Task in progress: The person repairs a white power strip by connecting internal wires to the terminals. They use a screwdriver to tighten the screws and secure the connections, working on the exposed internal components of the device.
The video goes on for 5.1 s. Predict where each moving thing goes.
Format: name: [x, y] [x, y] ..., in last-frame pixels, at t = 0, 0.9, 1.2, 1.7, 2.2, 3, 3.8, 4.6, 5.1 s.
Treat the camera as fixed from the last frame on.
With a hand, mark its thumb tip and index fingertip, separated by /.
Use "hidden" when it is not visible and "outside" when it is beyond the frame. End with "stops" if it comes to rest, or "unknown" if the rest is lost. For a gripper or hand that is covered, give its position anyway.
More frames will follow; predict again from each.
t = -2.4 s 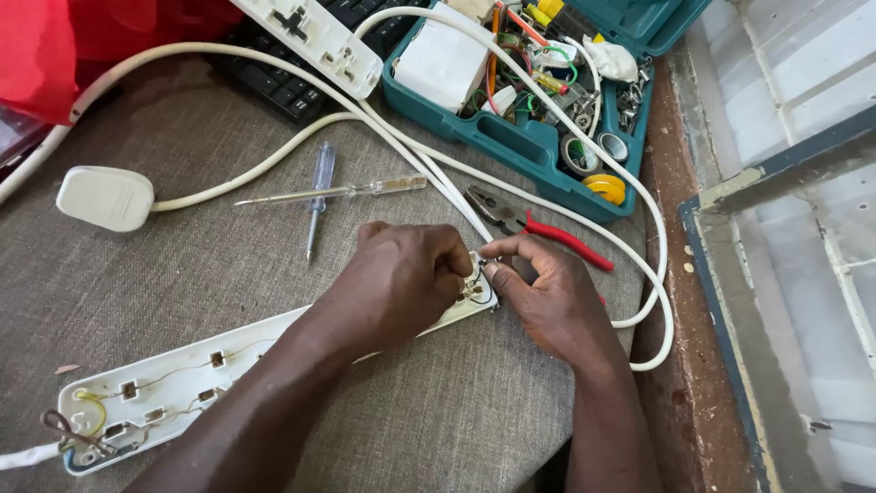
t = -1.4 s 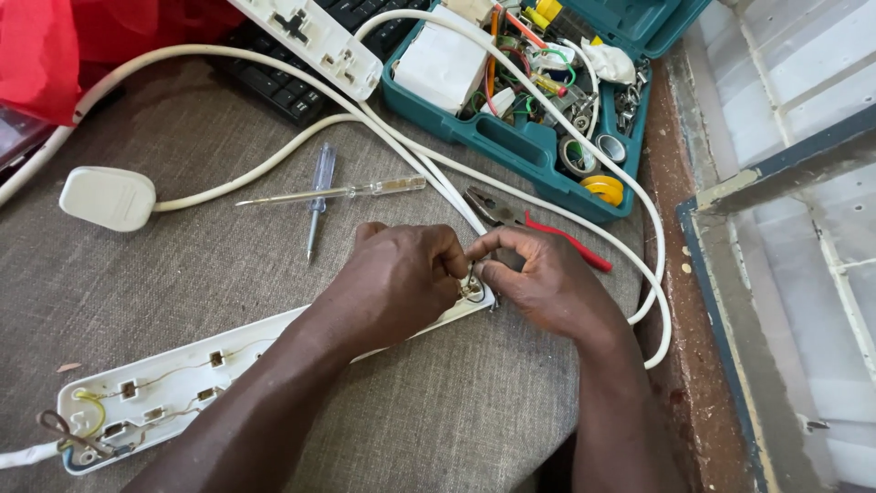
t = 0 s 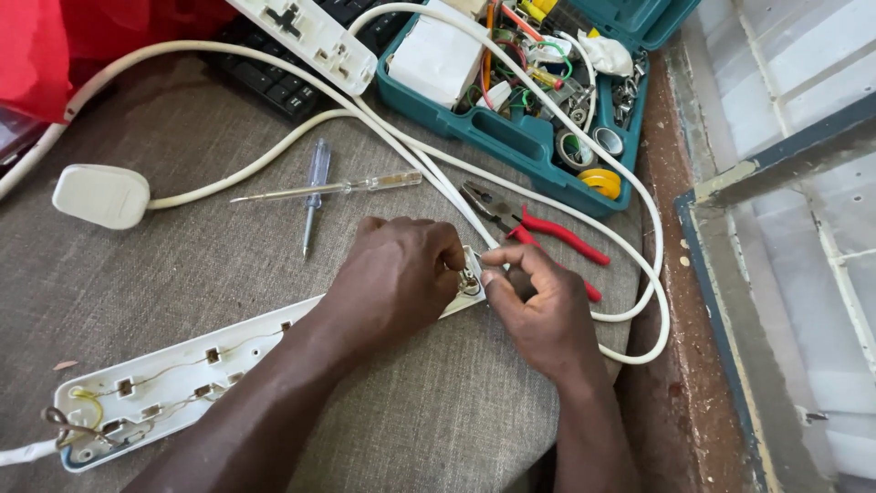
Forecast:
open white power strip base with wiring: [274, 359] [281, 359] [288, 356] [288, 356] [296, 357] [288, 355] [282, 358] stops
flat metal utility blade: [519, 281] [534, 279] [557, 265] hidden hidden [483, 311] [516, 297] [500, 283] [462, 297]
left hand: [455, 273]/[452, 284] [450, 254]/[448, 278] [400, 259]/[406, 269] [334, 364]/[325, 323] [319, 345]/[322, 350] [303, 328]/[316, 350] [303, 322]/[312, 348] [411, 307]/[395, 337] [387, 304]/[409, 334]
right hand: [490, 286]/[478, 264] [509, 272]/[503, 252] [545, 272]/[529, 256] [551, 268]/[529, 251] [519, 284]/[494, 272] [451, 298]/[450, 279] [503, 302]/[491, 286] [502, 286]/[512, 263] [457, 307]/[460, 286]

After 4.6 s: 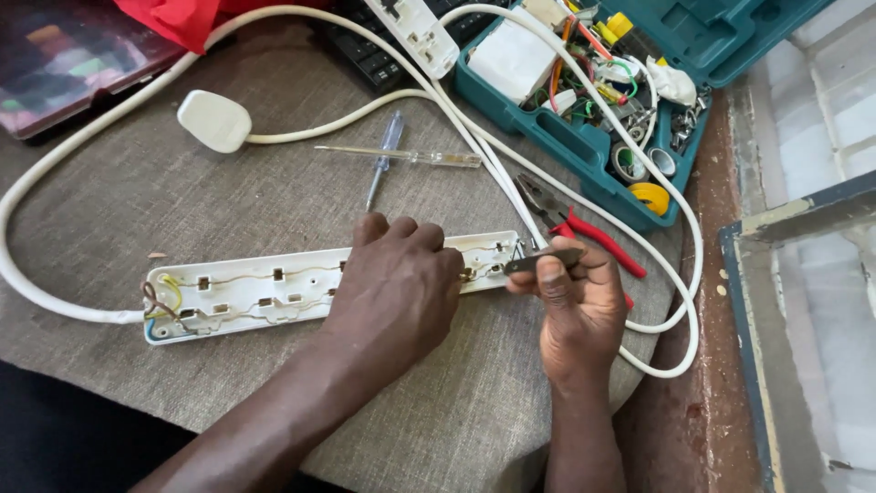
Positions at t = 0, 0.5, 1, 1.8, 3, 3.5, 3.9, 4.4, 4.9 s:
flat metal utility blade: [542, 262] [505, 266] [493, 268] [498, 267] [505, 264] [498, 267] [496, 276] [491, 264] [492, 267]
left hand: [457, 267]/[435, 294] [436, 259]/[449, 293] [442, 264]/[457, 278] [438, 264]/[462, 278] [447, 262]/[462, 273] [446, 265]/[459, 274] stops
right hand: [544, 263]/[556, 246] [500, 274]/[505, 256] [494, 276]/[491, 263] [497, 272]/[499, 260] [501, 268]/[501, 257] [494, 272]/[495, 265] [491, 269]/[494, 268] [496, 267]/[496, 260] [491, 265]/[494, 260]

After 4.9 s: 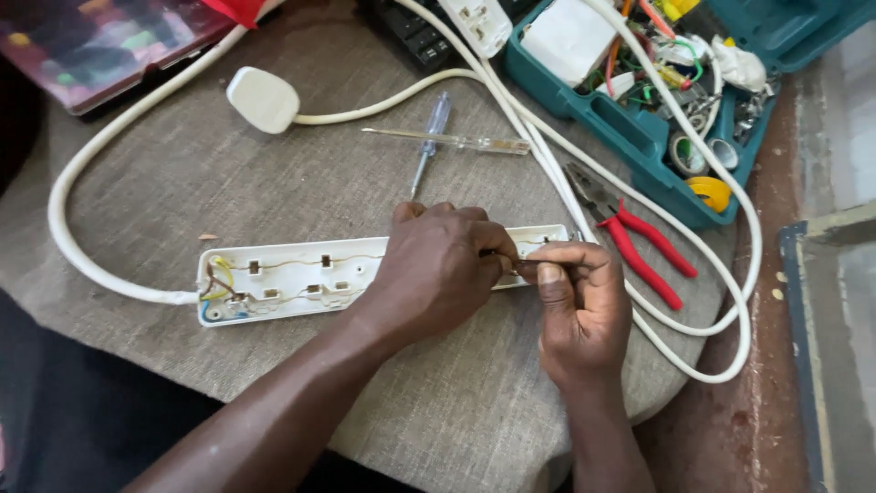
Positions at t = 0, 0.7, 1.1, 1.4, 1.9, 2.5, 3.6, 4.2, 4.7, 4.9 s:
flat metal utility blade: [546, 263] [548, 264] [562, 259] [560, 259] [552, 263] [552, 264] [549, 264] [552, 263] [553, 258] [576, 247]
right hand: [546, 261]/[547, 256] [546, 262]/[547, 257] [561, 265]/[563, 252] [557, 266]/[564, 251] [555, 266]/[558, 257] [550, 266]/[549, 256] [543, 263]/[541, 258] [551, 266]/[552, 259] [551, 268]/[553, 251] [578, 254]/[580, 237]

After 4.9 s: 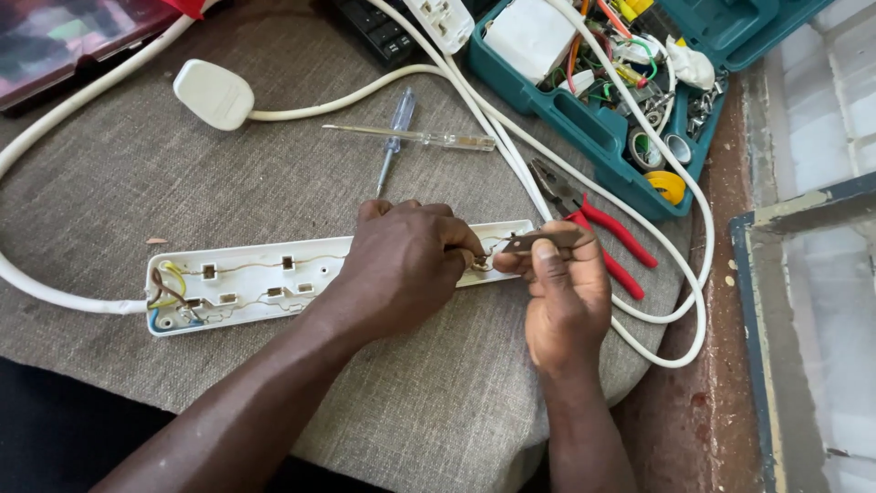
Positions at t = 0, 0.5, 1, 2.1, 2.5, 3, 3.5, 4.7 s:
open white power strip base with wiring: [342, 277] [342, 276] [342, 276] [300, 270] [320, 275] [324, 283] [316, 286] [313, 293]
flat metal utility blade: [542, 241] [545, 242] [563, 249] [422, 337] stops
left hand: [461, 254]/[477, 262] [431, 236]/[460, 236] [256, 261]/[273, 239] [154, 316]/[169, 293] [415, 284]/[420, 253] [440, 263]/[422, 282] [441, 254]/[440, 263] [436, 253]/[441, 268]
right hand: [543, 248]/[544, 232] [546, 249]/[554, 230] [560, 255]/[571, 235] [466, 301]/[457, 290] [548, 237]/[537, 217] [535, 245]/[522, 228] [529, 258]/[521, 242] [527, 259]/[517, 249]

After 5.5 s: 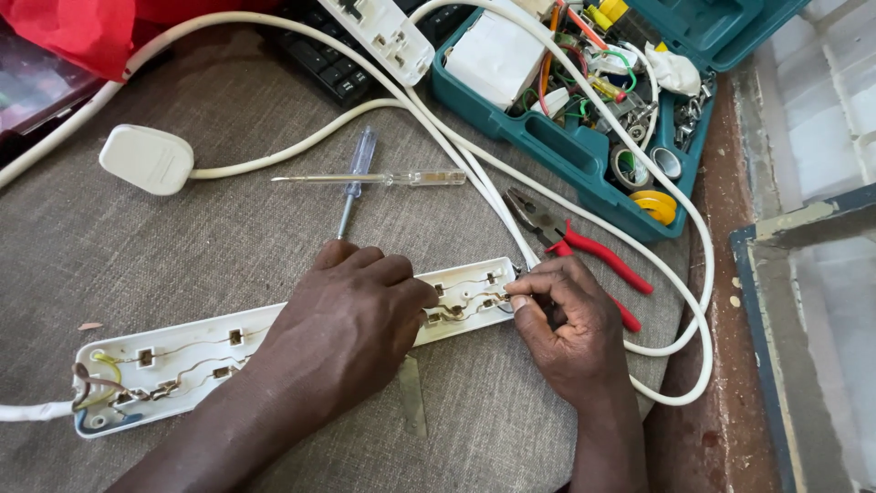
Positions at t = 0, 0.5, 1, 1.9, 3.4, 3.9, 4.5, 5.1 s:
left hand: [426, 305]/[418, 320] [432, 313]/[427, 326] [430, 315]/[430, 324] [439, 318]/[434, 317] [438, 312]/[439, 310] [437, 313]/[441, 313] [503, 285]/[482, 311] [510, 277]/[481, 304]
right hand: [517, 300]/[508, 291] [519, 298]/[511, 291] [517, 296]/[510, 290] [528, 297]/[523, 283] [529, 282]/[529, 271] [533, 292]/[518, 269] [545, 290]/[531, 266] [539, 293]/[530, 275]

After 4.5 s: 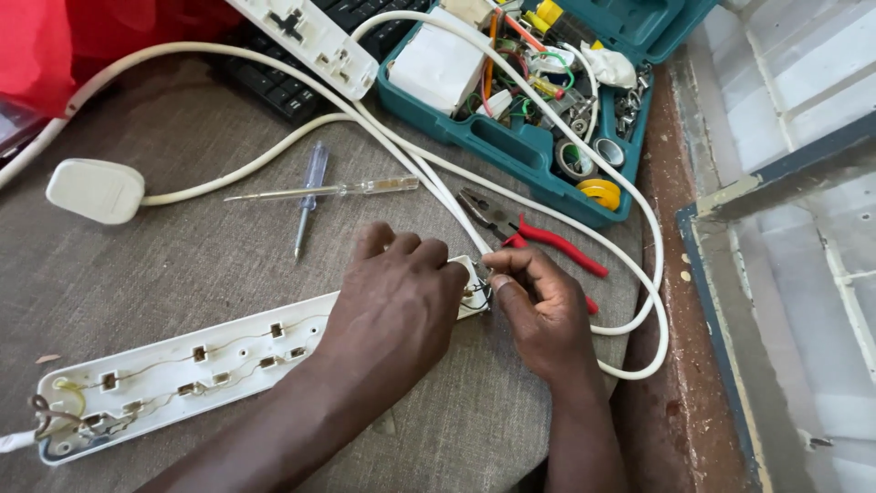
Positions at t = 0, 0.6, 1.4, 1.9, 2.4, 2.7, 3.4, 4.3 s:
left hand: [456, 278]/[440, 305] [462, 269]/[440, 298] [458, 265]/[456, 274] [461, 264]/[457, 273] [456, 264]/[454, 271] [452, 269]/[449, 278] stops
right hand: [500, 279]/[486, 259] [492, 282]/[483, 266] [484, 278]/[484, 271] [499, 279]/[479, 275] [486, 277]/[468, 278] [478, 281]/[470, 280] [465, 285]/[476, 265] [472, 282]/[470, 280]

